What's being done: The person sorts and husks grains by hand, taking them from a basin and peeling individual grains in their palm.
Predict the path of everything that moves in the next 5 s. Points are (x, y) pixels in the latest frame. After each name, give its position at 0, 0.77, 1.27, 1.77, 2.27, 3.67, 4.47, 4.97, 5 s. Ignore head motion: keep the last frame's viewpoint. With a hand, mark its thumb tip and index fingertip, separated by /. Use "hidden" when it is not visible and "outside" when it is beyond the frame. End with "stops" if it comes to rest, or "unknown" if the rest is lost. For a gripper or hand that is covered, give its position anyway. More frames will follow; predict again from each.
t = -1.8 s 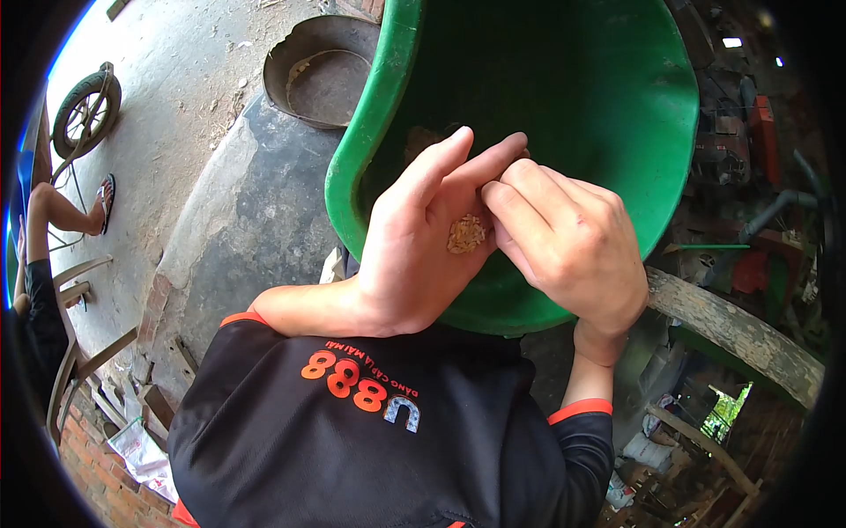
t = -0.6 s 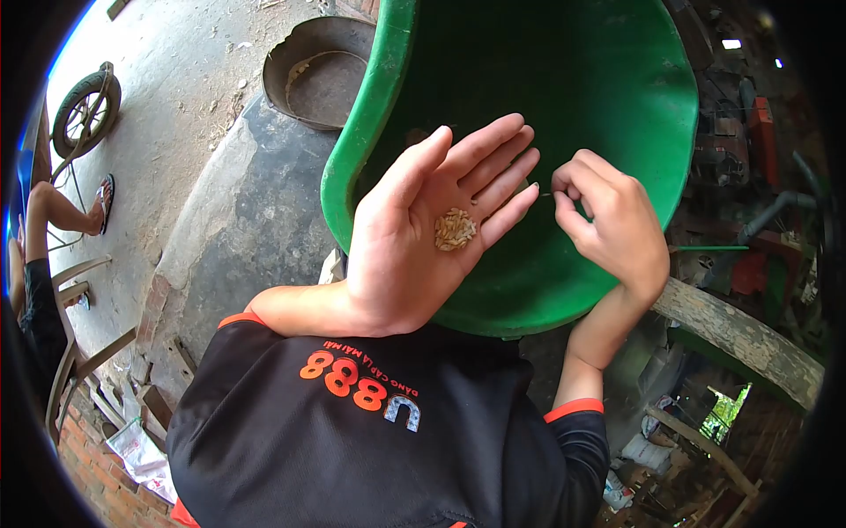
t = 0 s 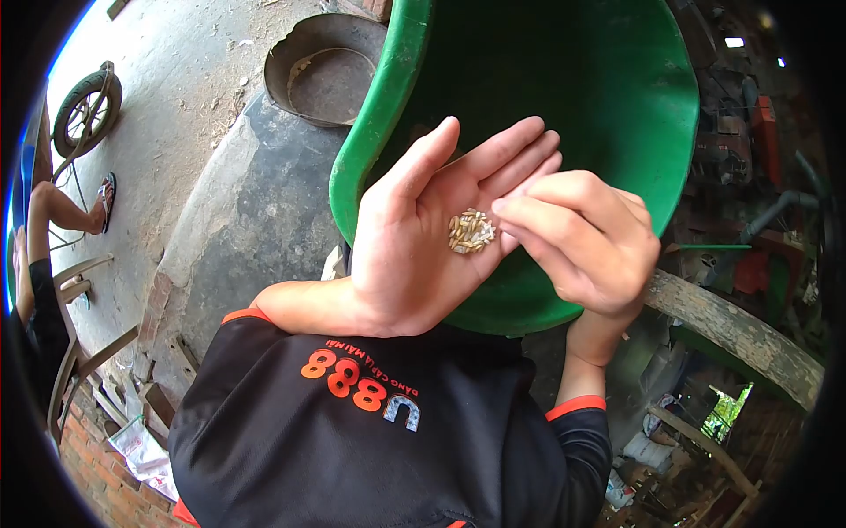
small handful of rice grains: (471, 231) (464, 235) (469, 236) (472, 245) (483, 236) hidden (476, 238) (487, 240) (487, 240)
left hand: (440, 113)/(539, 122) (444, 115)/(541, 121) (451, 115)/(554, 124) (466, 134)/(562, 144) (482, 140)/(565, 149) (480, 142)/(564, 156) (489, 143)/(568, 155) (502, 141)/(571, 162) (501, 141)/(571, 161)
right hand: (513, 225)/(510, 203) (487, 217)/(479, 202) (498, 210)/(493, 203) (489, 224)/(494, 216) (506, 229)/(517, 228) (477, 257)/(477, 241) (502, 244)/(528, 235) (577, 182)/(583, 180) (580, 179)/(585, 180)

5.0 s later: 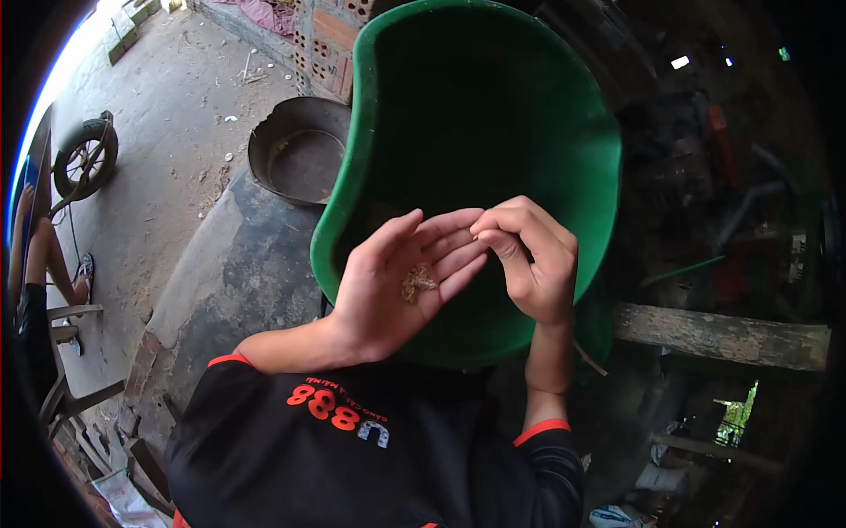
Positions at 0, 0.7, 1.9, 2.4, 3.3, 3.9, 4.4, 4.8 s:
small handful of rice grains: (416, 282) (413, 276) (398, 270) (382, 272) (405, 272) (411, 279) (405, 284) (406, 293)
left hand: (417, 208)/(479, 215) (401, 208)/(474, 206) (387, 214)/(465, 216) (366, 250)/(427, 252) (419, 227)/(461, 218) (398, 202)/(470, 204) (384, 198)/(466, 206) (393, 204)/(466, 213)
right hand: (480, 227)/(483, 226) (502, 229)/(501, 225) (812, 217)/(810, 176) (801, 288)/(800, 262) (813, 349)/(811, 329) (771, 265)/(776, 234) (417, 277)/(406, 254) (415, 276)/(409, 269)

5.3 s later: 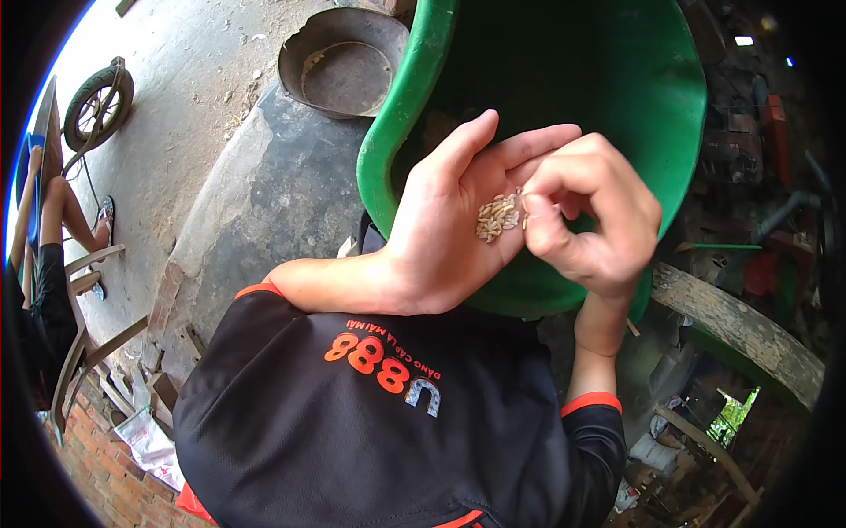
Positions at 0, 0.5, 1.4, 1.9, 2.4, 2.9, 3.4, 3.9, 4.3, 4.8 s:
small handful of rice grains: (497, 216) (481, 190) (483, 203) (483, 221) (489, 217) (486, 208) (488, 210) (492, 210) (498, 199) (495, 208)
left hand: (490, 108)/(577, 138) (452, 95)/(536, 91) (460, 95)/(559, 99) (482, 105)/(571, 123) (488, 108)/(576, 123) (477, 108)/(554, 114) (478, 105)/(556, 111) (487, 106)/(569, 119) (489, 94)/(564, 104) (490, 100)/(561, 116)
right hand: (525, 188)/(539, 183) (600, 147)/(607, 147) (518, 199)/(519, 177) (513, 207)/(501, 191) (515, 193)/(513, 182) (593, 156)/(602, 150) (582, 161)/(586, 154) (524, 209)/(527, 184) (578, 182)/(588, 171) (570, 179)/(576, 167)

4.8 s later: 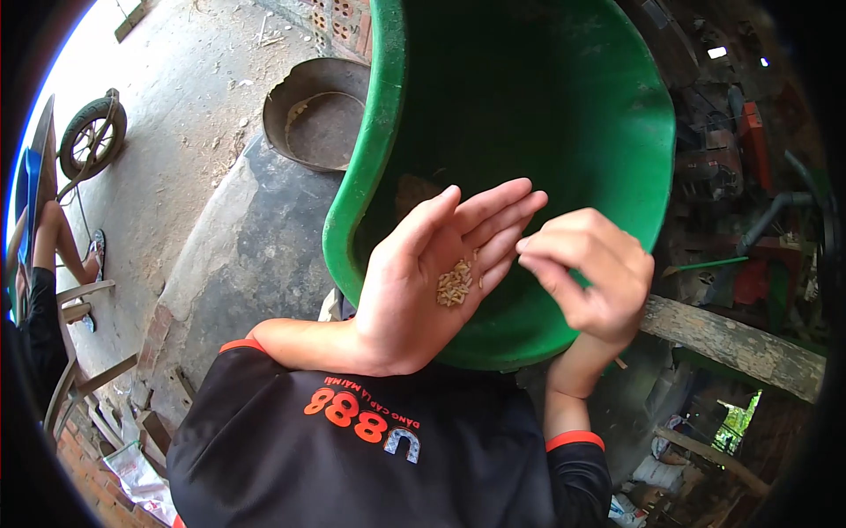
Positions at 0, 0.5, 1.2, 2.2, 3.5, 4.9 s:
right hand: (527, 250)/(530, 242) (470, 270)/(473, 259) (470, 273)/(472, 257) (537, 228)/(535, 218) (532, 242)/(537, 236) (533, 238)/(536, 231)

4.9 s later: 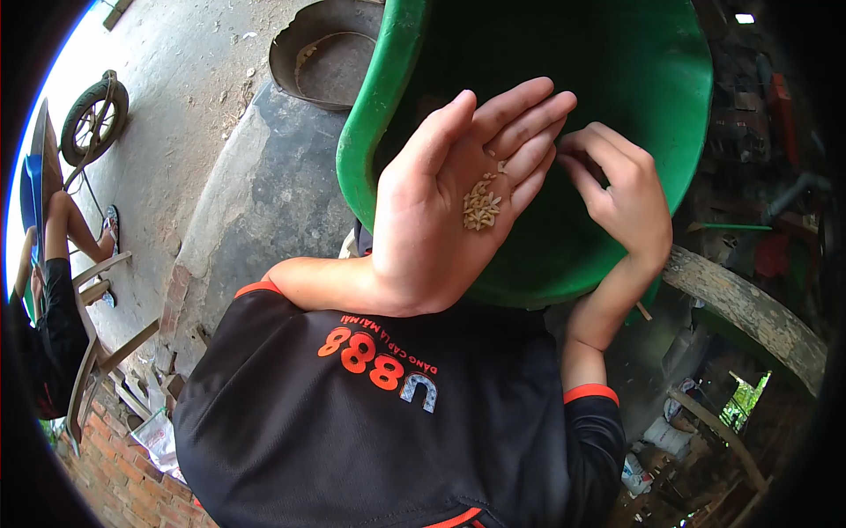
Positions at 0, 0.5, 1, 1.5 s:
left hand: (457, 85)/(545, 83) (472, 91)/(566, 110) (474, 95)/(566, 110) (481, 105)/(569, 119)
right hand: (568, 159)/(572, 151) (492, 204)/(494, 179) (493, 180)/(498, 174) (505, 201)/(501, 181)

